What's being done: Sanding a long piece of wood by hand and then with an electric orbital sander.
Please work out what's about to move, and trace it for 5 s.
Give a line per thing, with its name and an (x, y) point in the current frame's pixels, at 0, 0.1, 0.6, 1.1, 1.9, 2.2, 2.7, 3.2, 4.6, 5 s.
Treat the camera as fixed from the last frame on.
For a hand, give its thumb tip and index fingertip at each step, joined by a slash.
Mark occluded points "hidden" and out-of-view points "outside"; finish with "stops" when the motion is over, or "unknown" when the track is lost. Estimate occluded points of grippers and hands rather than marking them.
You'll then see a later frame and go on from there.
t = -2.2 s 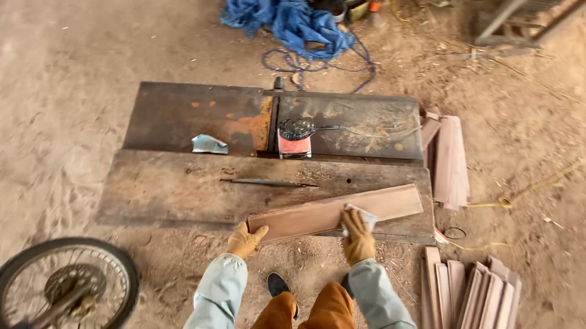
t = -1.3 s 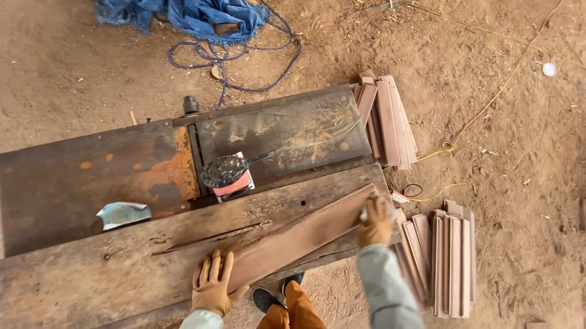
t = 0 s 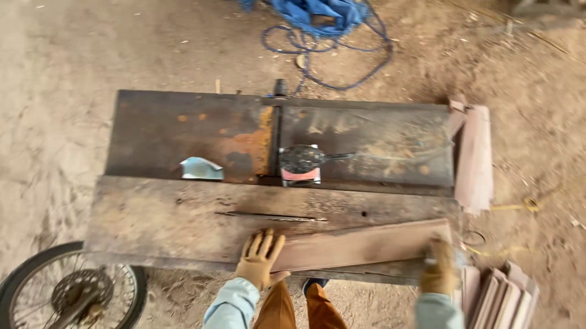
long reddish wooden plank: (355, 247) (357, 248) (363, 259) (363, 259) (349, 238) (361, 232) (372, 235) (366, 239) (364, 238) (358, 240)
white sandpaper sheet: (434, 260) (445, 263) (242, 255) (212, 222) (182, 214) stops
red and black electric sander: (301, 164) (301, 164) (301, 164) (293, 175) (491, 278) (500, 318) (484, 291) (458, 241) (341, 258) (425, 238)
left hand: (291, 272)/(282, 234) (290, 274)/(282, 235) (240, 276)/(244, 256) (211, 221)/(196, 207) (281, 266)/(279, 235) (294, 259)/(291, 230) (306, 270)/(296, 231) (309, 272)/(294, 228) (303, 280)/(281, 225) (303, 280)/(281, 227)
right hand: (430, 263)/(423, 241) (422, 260)/(421, 242) (243, 278)/(240, 268) (299, 192)/(291, 152) (485, 285)/(527, 256) (501, 323)/(530, 297) (489, 302)/(511, 276) (460, 247)/(481, 221) (335, 254)/(348, 232) (428, 239)/(444, 216)

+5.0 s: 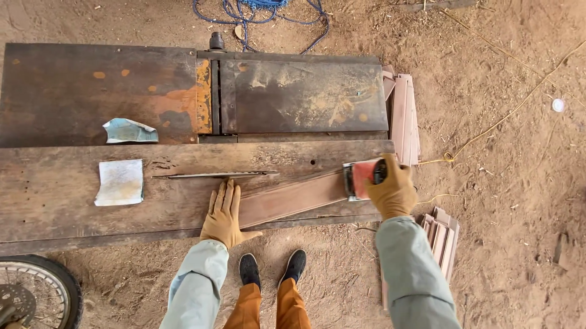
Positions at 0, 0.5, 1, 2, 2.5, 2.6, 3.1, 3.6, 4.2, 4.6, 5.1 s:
long reddish wooden plank: (309, 194) (313, 190) (302, 194) (304, 189) (306, 192) (309, 190) (311, 187) (298, 193) stops
red and black electric sander: (366, 177) (385, 170) (328, 182) (263, 198) (352, 181) (371, 178) (391, 172) (340, 180) (266, 198) (244, 202) (310, 186)
right hand: (369, 178)/(380, 156) (389, 171)/(401, 149) (329, 182)/(338, 159) (256, 202)/(266, 178) (354, 181)/(366, 162) (372, 180)/(386, 159) (393, 173)/(408, 151) (341, 182)/(353, 158) (266, 198)/(274, 174) (240, 203)/(251, 181) (304, 184)/(321, 163)

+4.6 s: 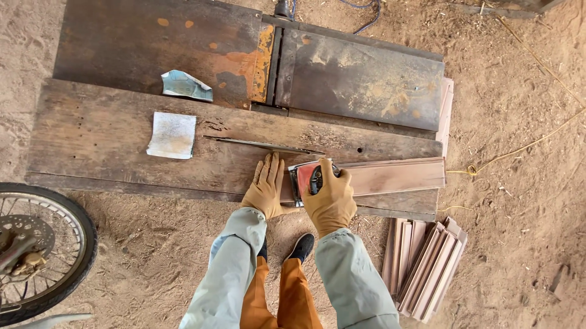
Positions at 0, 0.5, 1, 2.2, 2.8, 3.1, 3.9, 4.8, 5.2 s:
red and black electric sander: (310, 181) (372, 177) (436, 175) (343, 180) (306, 183) (321, 182) (420, 175) (404, 173) (352, 175)
right hand: (306, 180)/(320, 161) (367, 174)/(388, 156) (440, 177)/(457, 161) (343, 179)/(357, 158) (300, 184)/(318, 162) (316, 183)/(332, 163) (421, 175)/(440, 160) (406, 173)/(424, 154) (352, 172)/(368, 154)

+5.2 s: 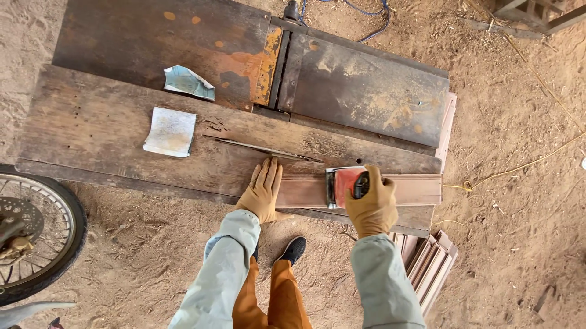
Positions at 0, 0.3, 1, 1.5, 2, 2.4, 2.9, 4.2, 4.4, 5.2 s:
long reddish wooden plank: (353, 191) (351, 191) (346, 187) (348, 189) (349, 190) (346, 190) (348, 192) (344, 195) (343, 196) (349, 202)
red and black electric sander: (349, 186) (316, 187) (318, 187) (391, 188) (435, 186) (419, 187) (357, 191) (371, 195) (404, 195) (423, 199)
left hand: (291, 218)/(277, 166) (290, 217)/(276, 164) (285, 214)/(258, 164) (286, 209)/(268, 165) (286, 218)/(266, 168) (287, 216)/(266, 168) (284, 219)/(263, 167) (290, 225)/(261, 171) (289, 222)/(261, 170) (297, 228)/(265, 175)
right hand: (349, 183)/(366, 166) (315, 189)/(333, 167) (311, 186)/(331, 170) (391, 188)/(410, 171) (438, 186)/(457, 172) (420, 189)/(441, 171) (358, 188)/(375, 172) (369, 192)/(384, 178) (404, 195)/(420, 180) (423, 199)/(441, 183)

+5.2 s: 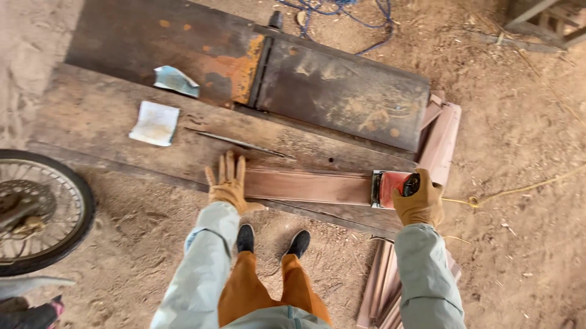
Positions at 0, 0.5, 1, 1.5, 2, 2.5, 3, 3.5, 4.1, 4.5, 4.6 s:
red and black electric sander: (396, 188) (336, 186) (272, 178) (254, 174) (335, 183) (407, 189) (390, 187) (329, 178) (262, 170) (285, 178) (303, 181)
left hand: (266, 207)/(240, 156) (262, 208)/(239, 153) (258, 205)/(236, 151) (258, 205)/(235, 149) (262, 208)/(239, 150) (265, 208)/(241, 152) (267, 209)/(241, 155) (263, 206)/(239, 151) (253, 202)/(237, 148) (260, 204)/(238, 150) (259, 204)/(238, 150)
right hand: (395, 189)/(414, 172) (337, 186)/(355, 167) (271, 177)/(288, 158) (246, 165)/(268, 154) (335, 184)/(352, 164) (407, 188)/(428, 174) (390, 187)/(409, 169) (331, 174)/(346, 157) (257, 166)/(276, 148) (284, 179)/(300, 157) (302, 183)/(319, 160)

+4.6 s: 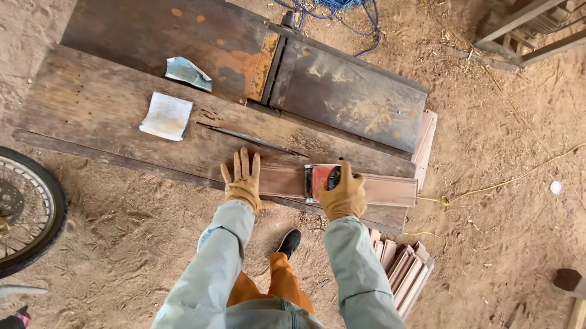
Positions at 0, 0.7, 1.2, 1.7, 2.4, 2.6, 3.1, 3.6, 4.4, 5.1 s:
red and black electric sander: (324, 182) (415, 191) (393, 187) (338, 181) (289, 177) (298, 178) (374, 188) (420, 193) (376, 187) (296, 178)
left hand: (276, 206)/(255, 152) (281, 210)/(256, 155) (282, 206)/(258, 153) (275, 205)/(257, 151) (263, 189)/(259, 150) (275, 207)/(256, 151) (286, 211)/(261, 155) (287, 211)/(261, 156) (284, 209)/(259, 155) (276, 206)/(256, 151)
right hand: (323, 184)/(339, 162) (415, 193)/(436, 176) (393, 189)/(413, 171) (337, 182)/(355, 162) (283, 171)/(302, 157) (295, 174)/(313, 159) (375, 188)/(392, 173) (421, 194)/(442, 178) (374, 187)/(393, 170) (295, 181)/(311, 158)

